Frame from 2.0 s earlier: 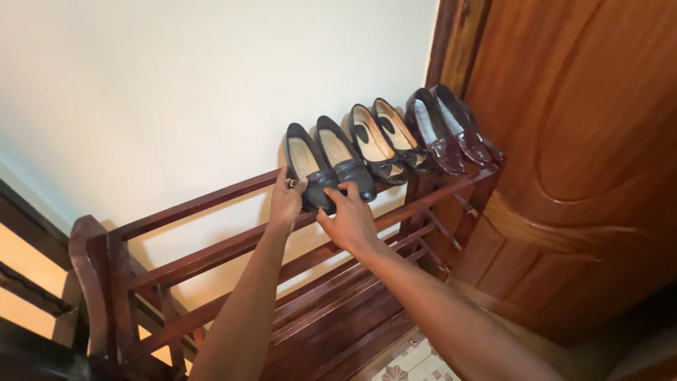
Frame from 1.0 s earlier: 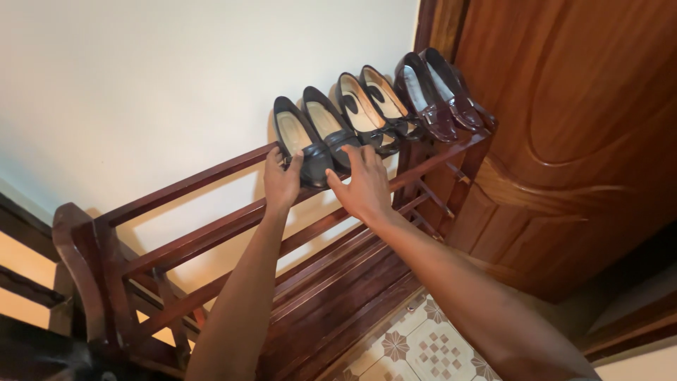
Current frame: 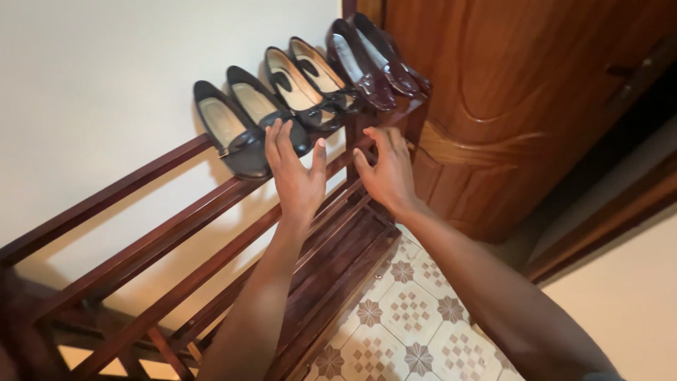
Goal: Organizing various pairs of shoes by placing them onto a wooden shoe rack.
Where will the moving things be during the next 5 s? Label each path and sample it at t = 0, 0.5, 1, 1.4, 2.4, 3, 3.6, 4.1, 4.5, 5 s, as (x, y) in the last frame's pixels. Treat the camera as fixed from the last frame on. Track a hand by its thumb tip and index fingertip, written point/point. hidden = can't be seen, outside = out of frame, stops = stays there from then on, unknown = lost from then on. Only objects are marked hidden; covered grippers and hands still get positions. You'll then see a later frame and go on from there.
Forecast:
left hand: (322, 143)/(288, 121) (414, 168)/(391, 143) (601, 222)/(579, 188) outside outside outside outside outside outside outside
right hand: (357, 153)/(367, 132) (453, 166)/(466, 148) (648, 223)/(668, 213) outside outside outside outside outside outside outside

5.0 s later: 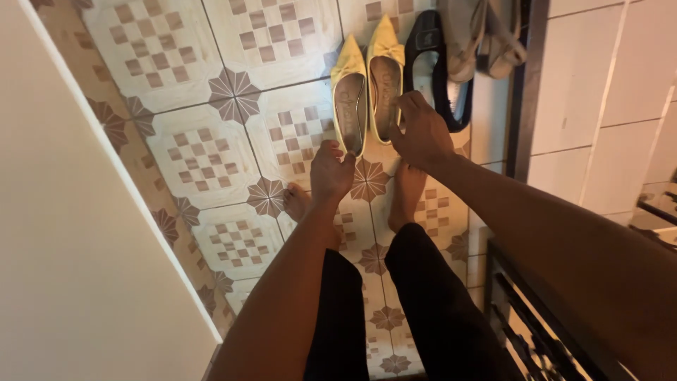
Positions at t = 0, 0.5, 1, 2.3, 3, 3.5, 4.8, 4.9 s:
pale yellow pointed shoe with bow: (349, 97) (352, 98) (329, 80) hidden hidden hidden outside outside
left hand: (351, 152)/(336, 144) (354, 151)/(346, 148) (324, 146)/(309, 131) unknown
right hand: (393, 125)/(392, 104) (387, 125)/(388, 110) (390, 77)/(405, 44) unknown

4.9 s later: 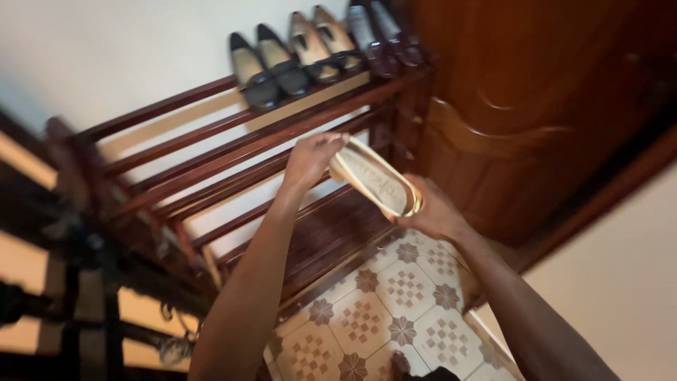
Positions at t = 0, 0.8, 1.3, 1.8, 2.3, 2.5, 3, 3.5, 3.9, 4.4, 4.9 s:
pale yellow pointed shoe with bow: (374, 179) (232, 113) (214, 83) (213, 74) (212, 82) (216, 86) (216, 86) (208, 86) (208, 86) (208, 86) hidden
left hand: (344, 137)/(344, 139) (242, 140)/(229, 122) (209, 93)/(208, 80) (207, 81)/(209, 70) (209, 88)/(212, 81) (214, 93)/(216, 88) (212, 94)/(208, 83) (216, 71)/(203, 58) (277, 60)/(270, 48) (380, 85)/(379, 77) (559, 173)/(563, 168)
right hand: (393, 221)/(397, 179) (255, 151)/(264, 107) (230, 86)/(233, 76) (229, 81)/(231, 71) (225, 85)/(228, 75) (227, 87)/(228, 72) (228, 82)/(227, 64) (244, 69)/(239, 57) (292, 67)/(289, 55) (407, 100)/(408, 88) (574, 178)/(577, 173)

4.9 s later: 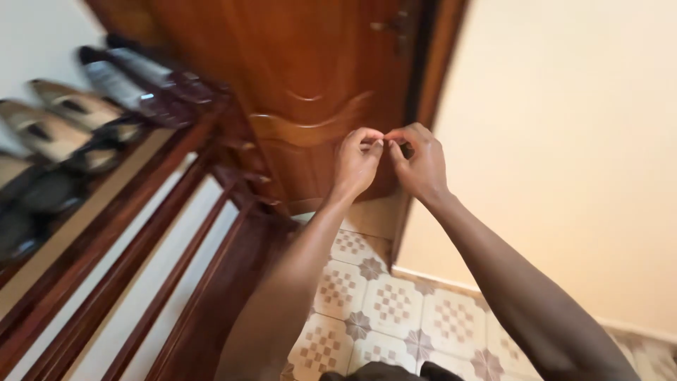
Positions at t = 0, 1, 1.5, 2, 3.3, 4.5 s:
left hand: (379, 141)/(380, 136) (598, 246)/(600, 247) (643, 342)/(646, 342) outside outside outside
right hand: (391, 143)/(390, 137) (665, 331)/(667, 340) outside outside outside outside

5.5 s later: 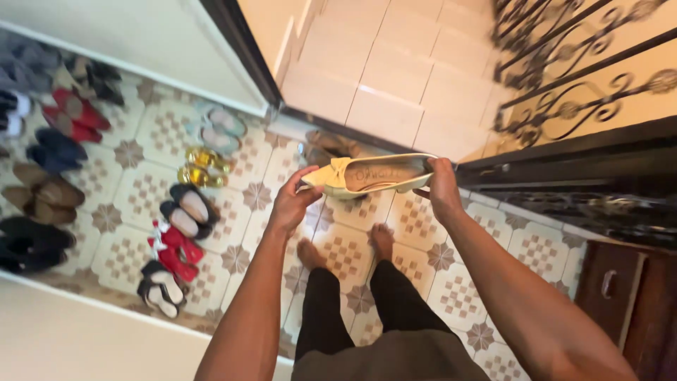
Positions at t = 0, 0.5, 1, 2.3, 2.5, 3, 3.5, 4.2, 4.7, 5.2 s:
pale yellow pointed shoe with bow: (368, 176) (413, 160) (541, 214) outside outside outside hidden outside outside outside
left hand: (322, 190)/(318, 167) (355, 164)/(359, 145) (508, 188)/(510, 175) outside outside outside outside outside outside outside
right hand: (433, 161)/(427, 163) (525, 169)/(506, 167) outside/(648, 277) outside outside unknown

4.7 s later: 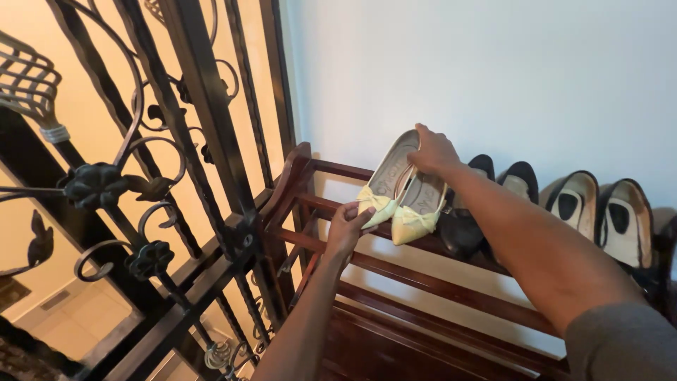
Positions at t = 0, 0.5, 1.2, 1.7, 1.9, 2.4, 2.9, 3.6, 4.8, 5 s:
pale yellow pointed shoe with bow: (389, 178) (389, 189) (390, 189) (399, 200) (399, 200) (399, 200) (399, 200) hidden hidden hidden
left hand: (371, 208)/(365, 203) (373, 214)/(364, 212) (357, 208)/(343, 202) (346, 203)/(336, 199) (337, 208)/(330, 204) (272, 233)/(269, 229) (183, 369)/(184, 366) outside unknown
right hand: (411, 156)/(419, 121) (411, 165)/(418, 143) (417, 164)/(421, 133) (412, 162)/(416, 130) (398, 173)/(399, 144) (342, 199)/(336, 187) (267, 296)/(260, 291) outside unknown

